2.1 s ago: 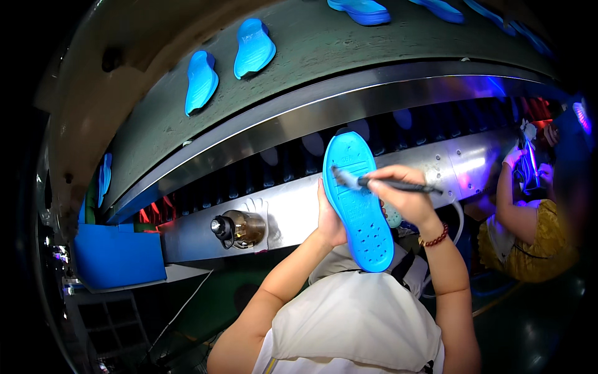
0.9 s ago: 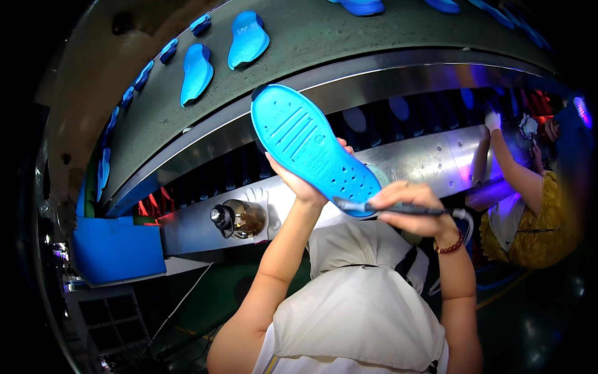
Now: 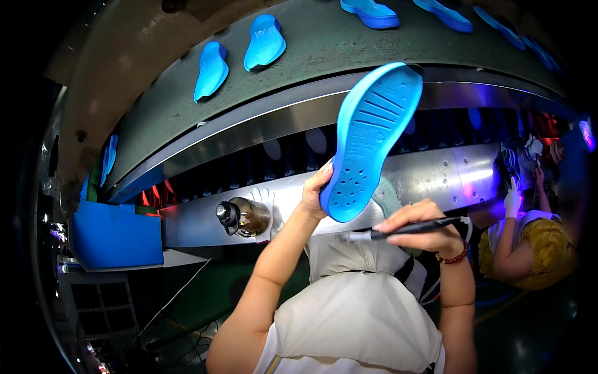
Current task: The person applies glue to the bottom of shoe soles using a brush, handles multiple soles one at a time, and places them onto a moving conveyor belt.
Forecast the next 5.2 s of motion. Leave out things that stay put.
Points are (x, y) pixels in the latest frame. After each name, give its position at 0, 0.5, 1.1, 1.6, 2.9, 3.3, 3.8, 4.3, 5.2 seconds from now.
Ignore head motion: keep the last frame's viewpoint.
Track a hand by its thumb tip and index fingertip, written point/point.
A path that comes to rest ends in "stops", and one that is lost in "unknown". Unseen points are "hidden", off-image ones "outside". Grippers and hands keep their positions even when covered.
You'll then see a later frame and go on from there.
blue shoe sole: (370, 142) (386, 193) (368, 191) (360, 195) (321, 152) (353, 135) (361, 135) (383, 191) (368, 186)
black-handled glue brush: (404, 229) (407, 227) (418, 218) (402, 193) (396, 205) (386, 222) (390, 221) (396, 242) (424, 172)
left hand: (325, 163)/(354, 150) (366, 182)/(379, 187) (334, 173)/(352, 181) (324, 165)/(373, 168) (273, 128)/(329, 117) (317, 154)/(344, 140) (320, 146)/(348, 136) (364, 168)/(379, 172) (345, 174)/(366, 180)
right hand: (393, 241)/(386, 229) (398, 235)/(389, 228) (409, 227)/(403, 216) (387, 194)/(385, 185) (392, 210)/(387, 200) (378, 224)/(375, 214) (378, 227)/(374, 215) (389, 244)/(381, 239) (413, 170)/(411, 168)

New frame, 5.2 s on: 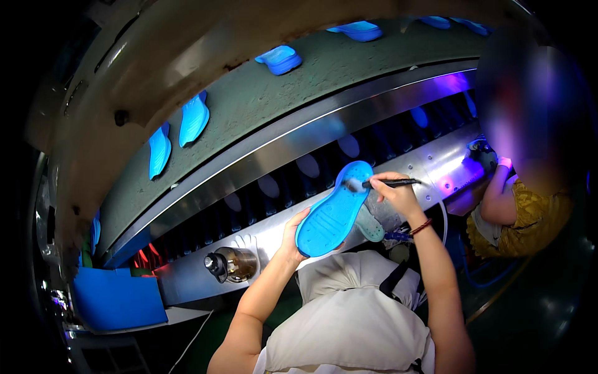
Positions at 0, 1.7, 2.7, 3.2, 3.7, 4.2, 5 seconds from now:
blue shoe sole: (335, 211) (257, 76) stops
blue shoe sole: (279, 59) (337, 43) (299, 192) (313, 198) (340, 214) (322, 210) (316, 194)
black-handled glue brush: (383, 183) (370, 217) (374, 205) (390, 189) (363, 174) (370, 234) (365, 218)
left hand: (308, 206)/(331, 206) (343, 56)/(332, 40) (267, 196)/(314, 183) (272, 200)/(320, 183) (300, 198)/(351, 190) (284, 200)/(329, 194) (270, 192)/(329, 175)
right hand: (371, 185)/(370, 184) (370, 212)/(363, 214) (373, 199)/(369, 199) (383, 190)/(380, 181) (358, 174)/(352, 168) (359, 244)/(353, 237) (357, 227)/(350, 218)

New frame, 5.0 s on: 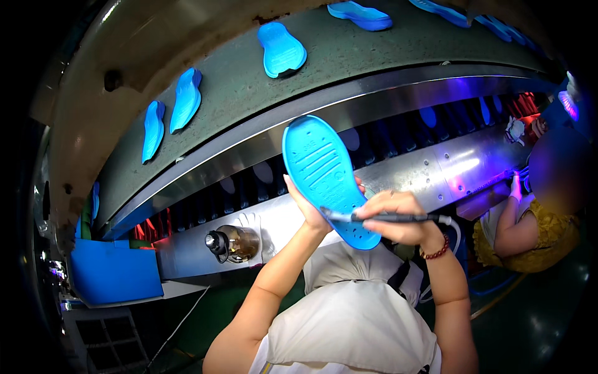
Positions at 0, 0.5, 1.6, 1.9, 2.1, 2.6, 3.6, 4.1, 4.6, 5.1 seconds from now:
blue shoe sole: (330, 183) (297, 174) (295, 168) (300, 162) (295, 160) (347, 145) (356, 210) (328, 198) (326, 197) (311, 185)
black-handled glue brush: (378, 217) (379, 210) (377, 225) (386, 231) (378, 217) (383, 231) (407, 231) (396, 222) (387, 260) (383, 235)
left hand: (281, 176)/(345, 164) (252, 171)/(304, 147) (244, 166)/(306, 144) (249, 159)/(315, 136) (247, 159)/(310, 136) (311, 177)/(338, 163) (328, 195)/(340, 204) (288, 175)/(337, 158) (274, 177)/(328, 161) (253, 176)/(308, 147)
right hand: (370, 224)/(363, 215) (362, 224)/(358, 212) (365, 239)/(356, 227) (376, 240)/(369, 228) (372, 226)/(365, 213) (373, 243)/(365, 229) (401, 243)/(390, 237) (392, 230)/(384, 216) (378, 262)/(370, 257) (374, 240)/(367, 231)

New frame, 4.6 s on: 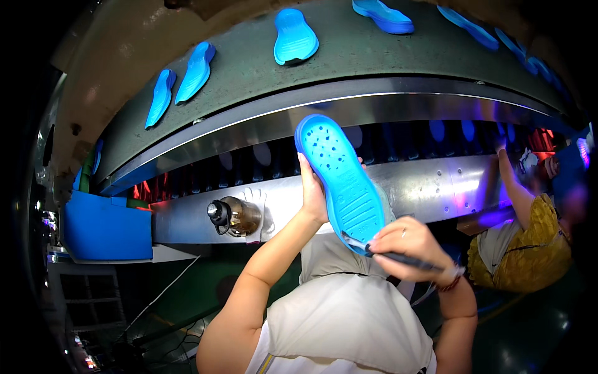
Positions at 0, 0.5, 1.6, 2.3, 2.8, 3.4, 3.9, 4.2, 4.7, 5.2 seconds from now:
blue shoe sole: (342, 184) (330, 169) (346, 131) (361, 131) (370, 129) (378, 199) (370, 195) (371, 194) (309, 47) (291, 38)
blue shoe sole: (384, 16) (384, 16) (384, 16) (384, 16) (384, 16) (384, 16) (384, 16) (384, 16) (384, 16) (363, 16)
black-handled glue brush: (392, 256) (394, 231) (385, 220) (384, 227) (386, 226) (399, 236) (407, 214) (422, 180) (411, 202) (405, 220)
left hand: (295, 154)/(350, 150) (274, 149)/(335, 132) (315, 152)/(351, 135) (318, 152)/(346, 135) (327, 133)/(358, 131) (366, 180)/(373, 192) (349, 177)/(369, 184) (353, 175)/(377, 189) (281, 50)/(315, 37) (385, 26)/(363, 8)
right hand: (383, 256)/(377, 251) (384, 234)/(378, 224) (374, 222)/(373, 209) (374, 233)/(371, 221) (376, 232)/(373, 222) (391, 242)/(382, 236) (397, 223)/(390, 212) (418, 176)/(417, 173) (424, 199)/(415, 199) (413, 217)/(405, 215)

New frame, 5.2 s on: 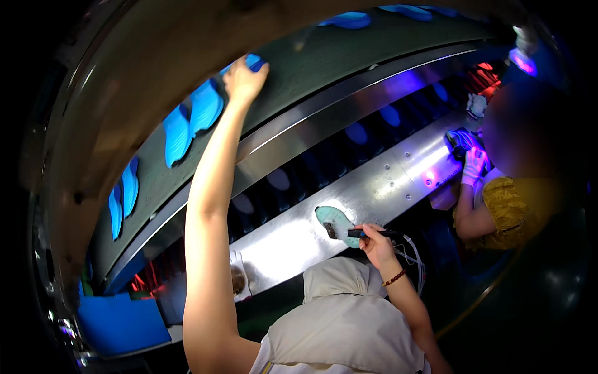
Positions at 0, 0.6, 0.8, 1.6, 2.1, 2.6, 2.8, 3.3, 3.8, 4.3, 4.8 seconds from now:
blue shoe sole: (245, 65) (351, 28) (369, 27) (258, 179) (262, 262) (296, 256) (287, 249) (301, 250) (292, 233) (270, 223) (273, 217)
black-handled glue brush: (360, 233) (372, 231) (365, 225) (364, 207) (363, 208) (317, 214) (305, 254) (329, 251) (342, 237) (370, 264) (358, 260)
left hand: (267, 64)/(244, 54) (350, 46)/(347, 33) (364, 48)/(357, 41) (269, 228)/(271, 199) (242, 243)/(293, 223) (268, 237)/(308, 219) (261, 234)/(295, 216) (266, 229)/(313, 212) (253, 224)/(306, 201) (230, 223)/(279, 192) (230, 214)/(281, 184)
right hand: (366, 226)/(358, 228) (380, 226)/(373, 227) (373, 221)/(366, 221) (366, 206)/(361, 200) (361, 209)/(358, 199) (304, 217)/(302, 213) (300, 255)/(297, 248) (317, 258)/(309, 250) (337, 253)/(330, 243) (347, 275)/(339, 266) (349, 269)/(341, 260)

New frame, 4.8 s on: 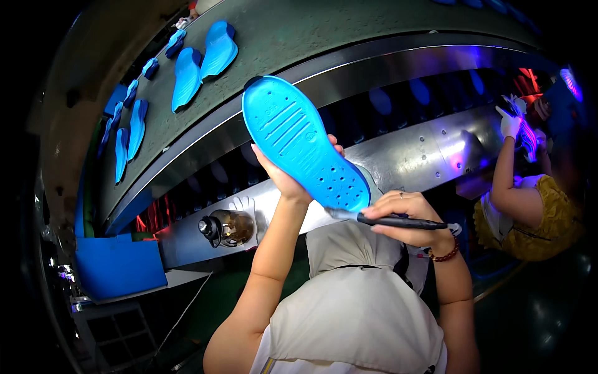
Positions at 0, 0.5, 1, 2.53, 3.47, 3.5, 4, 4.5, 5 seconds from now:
blue shoe sole: (304, 148) (293, 153) (292, 145) (358, 185) (345, 185) (344, 184) (336, 174) (323, 156) (336, 111)
black-handled glue brush: (388, 221) (379, 190) (378, 190) (397, 196) (388, 172) (386, 173) (380, 194) (411, 192) (400, 172)
left hand: (252, 147)/(315, 121) (246, 151)/(300, 128) (245, 141)/(300, 117) (325, 165)/(345, 178) (300, 150)/(353, 142) (300, 150)/(352, 141) (284, 147)/(343, 130) (266, 137)/(324, 114) (302, 137)/(345, 116)
right hand: (376, 229)/(369, 216) (363, 198)/(358, 185) (367, 195)/(361, 186) (391, 213)/(382, 204) (374, 179)/(371, 171) (371, 180)/(369, 171) (365, 198)/(360, 185) (399, 206)/(393, 190) (397, 180)/(390, 166)

